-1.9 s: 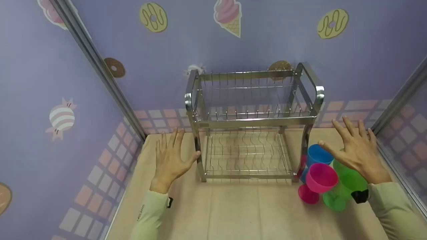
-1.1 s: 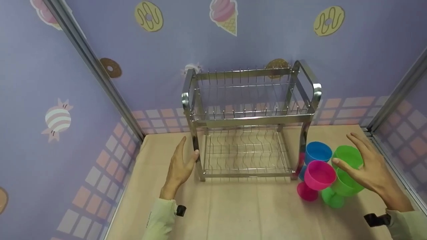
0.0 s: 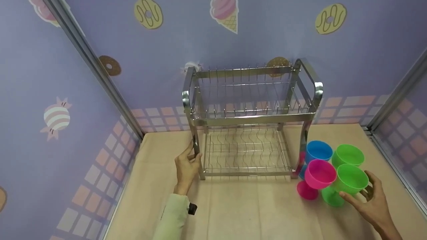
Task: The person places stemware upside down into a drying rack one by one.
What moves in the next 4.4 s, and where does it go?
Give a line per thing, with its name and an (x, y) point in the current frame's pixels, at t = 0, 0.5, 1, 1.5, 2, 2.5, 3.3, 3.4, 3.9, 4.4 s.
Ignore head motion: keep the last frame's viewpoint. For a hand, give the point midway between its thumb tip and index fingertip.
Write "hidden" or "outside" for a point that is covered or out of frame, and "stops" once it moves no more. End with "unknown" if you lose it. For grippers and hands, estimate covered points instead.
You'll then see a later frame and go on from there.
green plastic goblet: (346, 183) (346, 184) (349, 183) (356, 177) (341, 173) (313, 171) (284, 170) (278, 170) (267, 170) (263, 172)
left hand: (196, 144) (195, 144) (195, 145) (195, 145) (197, 146) (213, 156) (243, 165) (244, 165) (247, 164) (249, 166)
right hand: (351, 177) (343, 180) (346, 182) (354, 177) (341, 173) (309, 170) (281, 168) (277, 168) (263, 169) (260, 170)

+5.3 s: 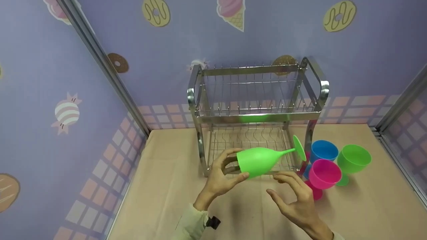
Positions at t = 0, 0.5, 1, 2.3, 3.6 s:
green plastic goblet: (265, 159) (269, 164) (270, 165) (289, 127) (292, 62)
left hand: (244, 159) (248, 165) (249, 165) (200, 142) (199, 142)
right hand: (267, 179) (274, 161) (271, 159) (288, 123) (287, 55)

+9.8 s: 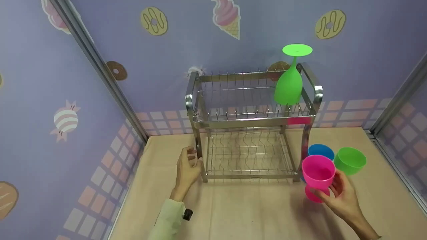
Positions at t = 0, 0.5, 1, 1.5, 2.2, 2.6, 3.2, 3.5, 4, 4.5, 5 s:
pink plastic goblet: (318, 176) (311, 172) (300, 169) (287, 168) (274, 169) (272, 169) (272, 165) (272, 164) (277, 167) (276, 158) (277, 123)
left hand: (196, 151) (207, 154) (229, 160) (247, 165) (258, 164) (259, 164) (253, 163) (253, 165) (258, 171) (250, 165) (212, 150)
right hand: (317, 176) (309, 172) (297, 169) (285, 167) (272, 169) (271, 169) (275, 177) (277, 172) (280, 161) (278, 150) (277, 116)

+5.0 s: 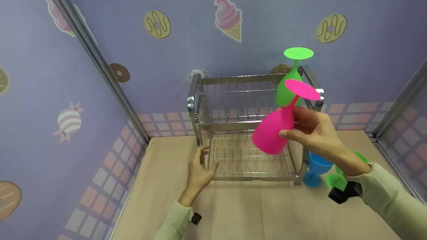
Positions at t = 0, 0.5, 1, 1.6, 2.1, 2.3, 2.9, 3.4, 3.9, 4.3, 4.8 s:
pink plastic goblet: (278, 125) (273, 91) (267, 78) (262, 81) (261, 85) stops
left hand: (213, 152) (199, 147) (200, 148) stops
right hand: (278, 119) (271, 84) (263, 70) (259, 74) (259, 78) (259, 79) (261, 79) (273, 85) (309, 103) (330, 117) (347, 143)

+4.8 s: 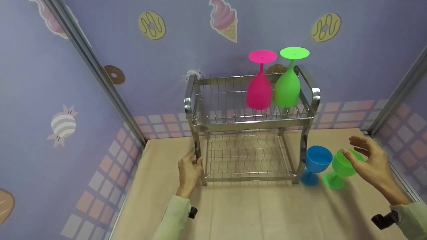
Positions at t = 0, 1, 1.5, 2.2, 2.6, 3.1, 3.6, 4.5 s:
green plastic goblet: (342, 167) (342, 167) (345, 166) (352, 164) (355, 162) (328, 162) (300, 167) (278, 173)
left hand: (199, 151) (199, 151) (199, 151) (198, 153) (200, 159) (223, 167) (244, 170) (260, 169)
right hand: (344, 141) (350, 168) (341, 165) (346, 163) (350, 161) (329, 163) (300, 166) (277, 171)

